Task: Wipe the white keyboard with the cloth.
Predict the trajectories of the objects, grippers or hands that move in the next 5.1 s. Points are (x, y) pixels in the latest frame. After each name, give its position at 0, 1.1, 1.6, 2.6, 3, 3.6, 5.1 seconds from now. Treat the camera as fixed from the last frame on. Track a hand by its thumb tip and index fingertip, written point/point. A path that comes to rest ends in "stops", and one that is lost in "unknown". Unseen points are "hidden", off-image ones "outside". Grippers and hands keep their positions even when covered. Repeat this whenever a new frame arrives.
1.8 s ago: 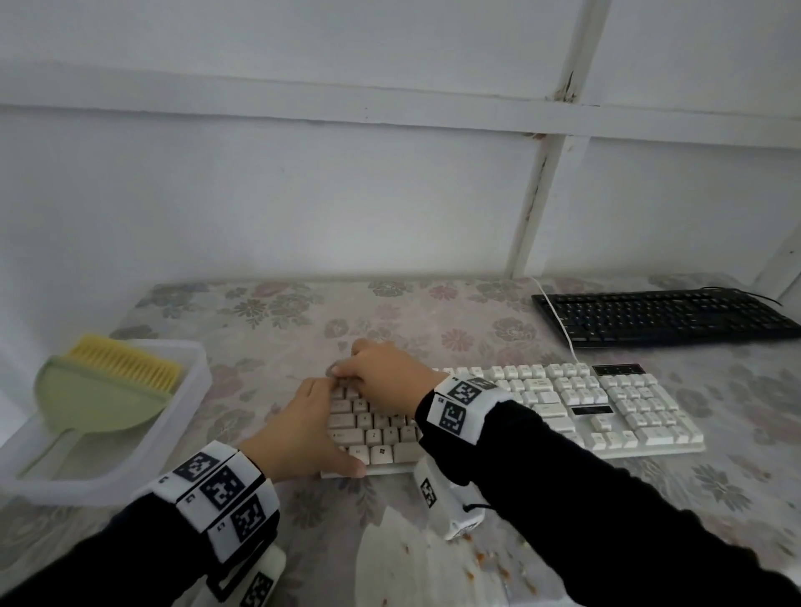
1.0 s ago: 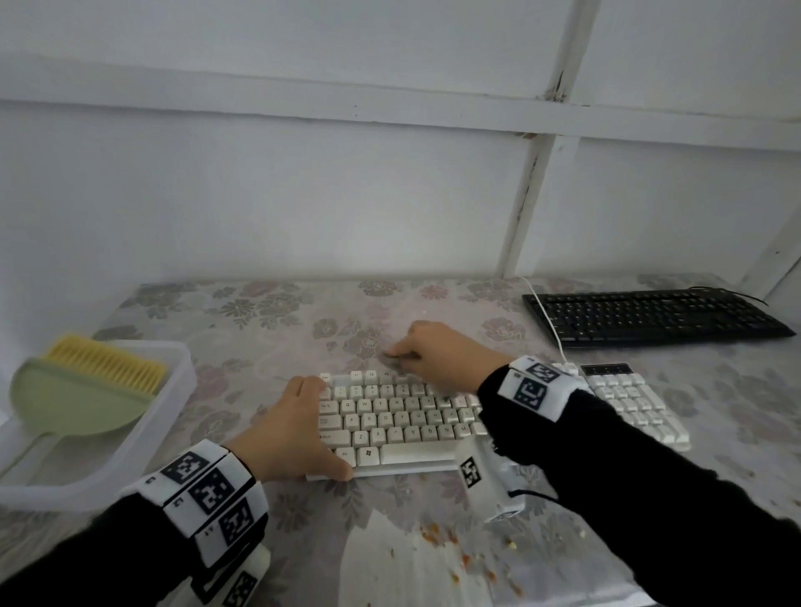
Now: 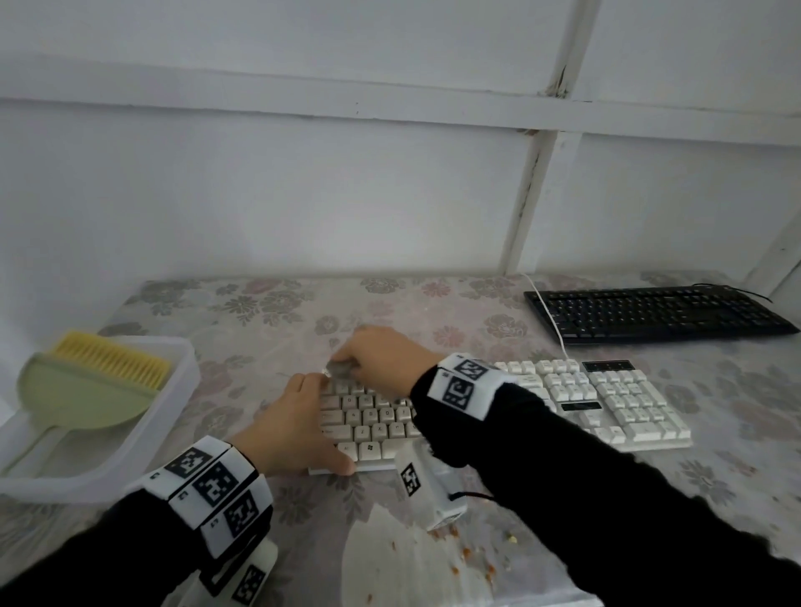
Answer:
grey cloth: (339, 369) (503, 368) (581, 369) (613, 424) (579, 399) (557, 399) (650, 391)
left hand: (357, 464)/(333, 380) (359, 463)/(325, 357) (358, 462)/(328, 363) stops
right hand: (347, 366)/(354, 387) (509, 367)/(506, 375) (589, 363)/(575, 371) (554, 373)/(576, 393) (580, 369)/(566, 375) (544, 366)/(533, 378) (653, 371)/(641, 385)

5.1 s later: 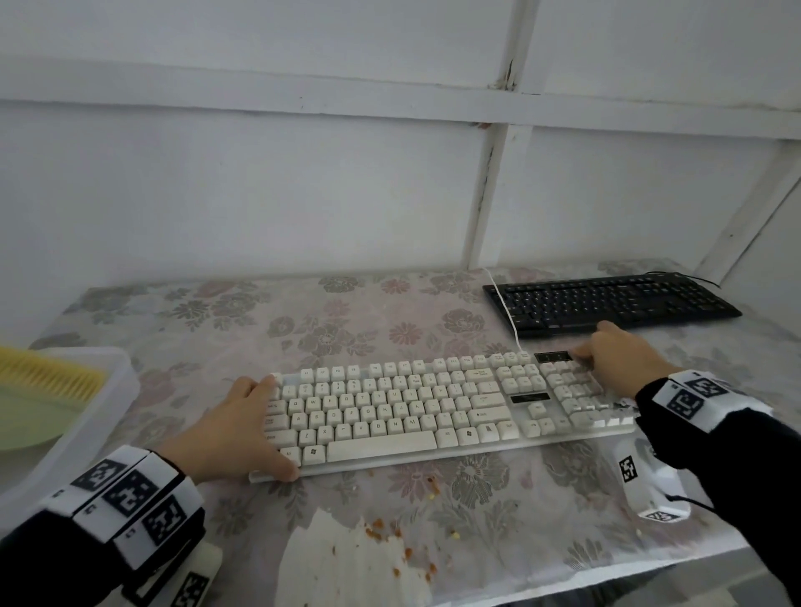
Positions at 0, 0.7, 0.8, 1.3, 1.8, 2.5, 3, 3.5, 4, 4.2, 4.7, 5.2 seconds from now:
grey cloth: (598, 379) (589, 383) (509, 381) (271, 391) (277, 397) (298, 417) (295, 409) (315, 392) (314, 419) (281, 390) (359, 413) (380, 398)
left hand: (305, 469)/(274, 371) (304, 467)/(275, 364) (301, 466)/(268, 362) (284, 488)/(275, 357) (283, 488)/(276, 356) (283, 490)/(272, 357) (281, 478)/(271, 352) (275, 484)/(278, 363) (287, 483)/(276, 363) (276, 497)/(277, 364) (288, 483)/(276, 365) (289, 477)/(275, 364)
right hand: (600, 360)/(590, 373) (532, 343)/(530, 349) (450, 343)/(452, 352) (276, 411)/(268, 401) (290, 406)/(269, 381) (286, 392)/(288, 362) (287, 402)/(286, 392) (336, 385)/(317, 396) (310, 378)/(306, 402) (297, 386)/(290, 392) (359, 375)/(349, 389) (398, 382)/(379, 389)

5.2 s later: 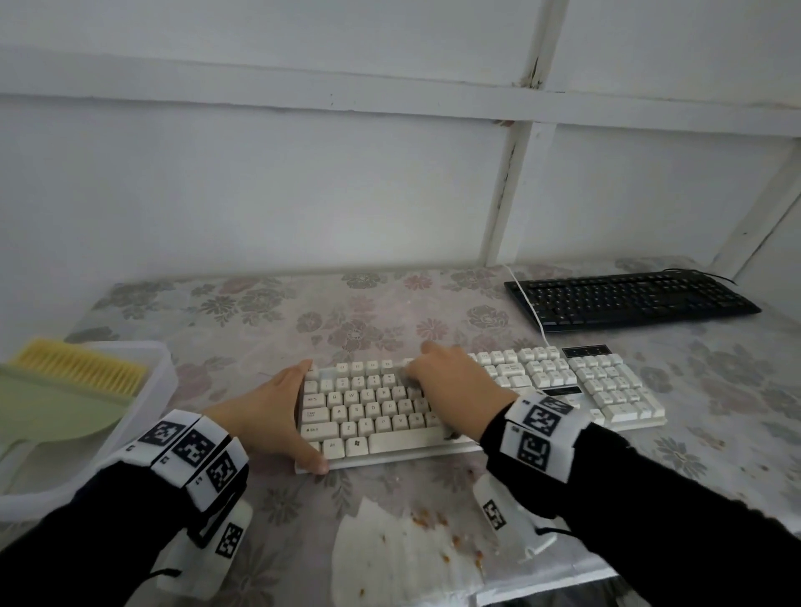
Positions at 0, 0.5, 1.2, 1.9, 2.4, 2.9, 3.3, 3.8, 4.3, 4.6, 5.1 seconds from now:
grey cloth: (417, 392) (472, 417) (551, 403) (553, 407) (476, 417) (535, 400) (563, 397) (580, 398) (587, 388) (589, 397) (592, 403)
left hand: (333, 468)/(310, 359) (336, 483)/(312, 361) (337, 474)/(314, 359) (338, 477)/(312, 359) (341, 483)/(312, 360) (343, 481)/(311, 359) (345, 481)/(313, 360) (348, 479)/(312, 361) stops
right hand: (436, 376)/(415, 383) (439, 372)/(435, 383) (518, 362)/(517, 369) (527, 365)/(518, 378) (462, 371)/(449, 381) (502, 360)/(499, 368) (539, 361)/(525, 369) (547, 357)/(535, 366) (556, 352)/(542, 358) (561, 359)/(559, 371) (576, 363)/(561, 367)

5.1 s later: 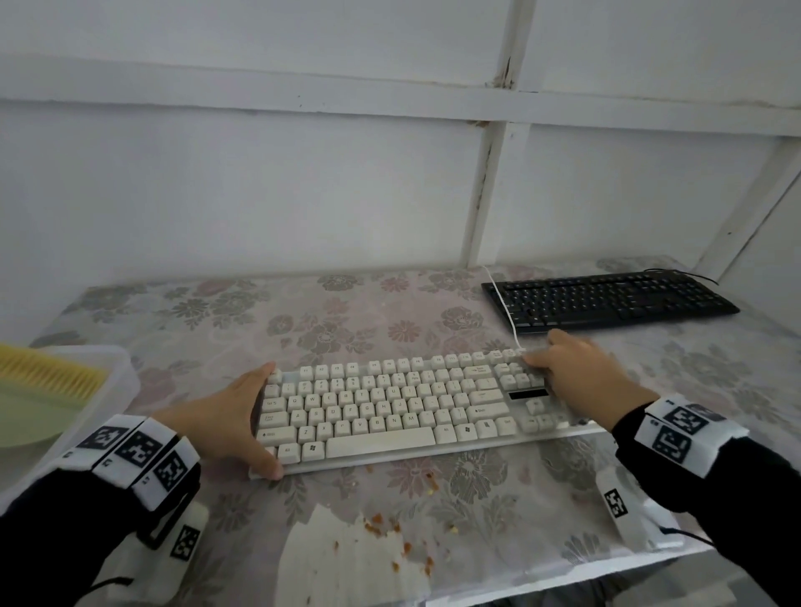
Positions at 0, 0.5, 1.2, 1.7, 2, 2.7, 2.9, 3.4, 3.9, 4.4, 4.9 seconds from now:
grey cloth: (559, 405) (591, 404) (585, 408) (606, 400) (545, 381) (293, 408) (341, 398) (338, 442) (381, 443) (431, 429) (381, 437)
left hand: (289, 479)/(280, 362) (289, 479)/(280, 363) (289, 481)/(279, 363) (289, 480)/(278, 362) (288, 480)/(279, 360) (276, 488)/(274, 359) (276, 484)/(278, 360) (281, 488)/(273, 361) (282, 486)/(273, 363) (282, 477)/(272, 363) (284, 484)/(275, 363)
right hand: (544, 365)/(530, 369) (568, 362)/(545, 365) (558, 362)/(543, 368) (576, 358)/(565, 359) (500, 333)/(491, 334) (303, 399)/(292, 402) (356, 390)/(348, 403) (295, 397)/(280, 404) (333, 391)/(331, 401) (370, 382)/(369, 391) (331, 390)/(338, 399)

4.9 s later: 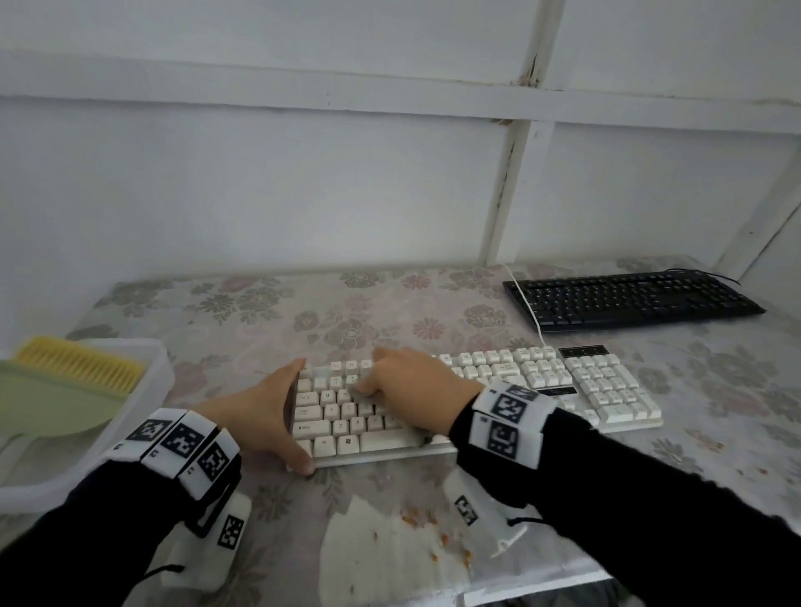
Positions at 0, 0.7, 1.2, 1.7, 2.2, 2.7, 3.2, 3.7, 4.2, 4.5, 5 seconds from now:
grey cloth: (413, 432) (490, 428) (557, 426) (469, 432) (549, 428) (487, 429) (570, 428) (580, 421) (595, 423) (616, 419) (609, 419)
right hand: (365, 384)/(369, 394) (445, 380)/(436, 388) (504, 375)/(500, 384) (433, 384)/(428, 396) (510, 374)/(505, 385) (438, 376)/(432, 383) (532, 376)/(524, 389) (540, 373)/(531, 384) (546, 371)/(538, 377) (580, 363)/(568, 371) (561, 370)/(552, 368)

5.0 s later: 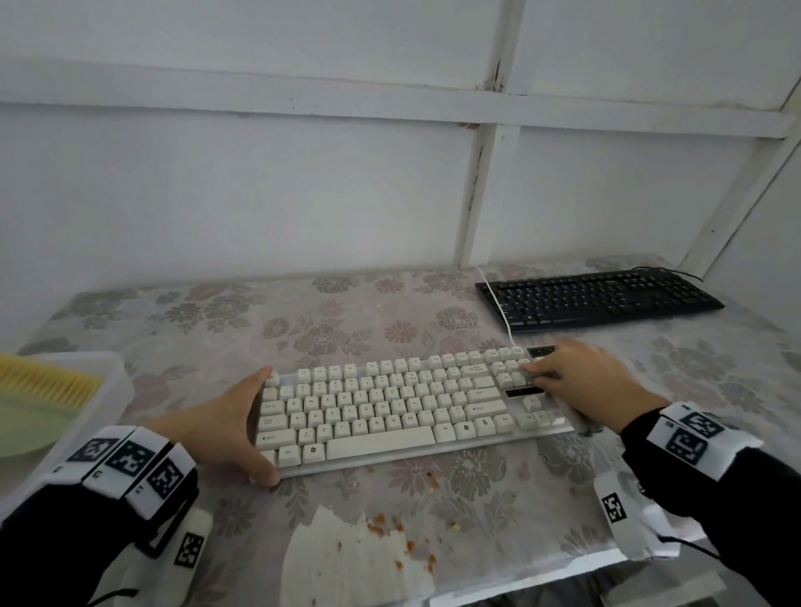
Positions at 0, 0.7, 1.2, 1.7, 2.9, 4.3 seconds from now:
grey cloth: (574, 417) (582, 414) (626, 416) (585, 418) (616, 410) (372, 457)
right hand: (527, 370)/(520, 368) (538, 365)/(536, 368) (580, 369)/(573, 368) (543, 366)/(536, 368) (579, 360)/(573, 365) (336, 408)/(318, 419)

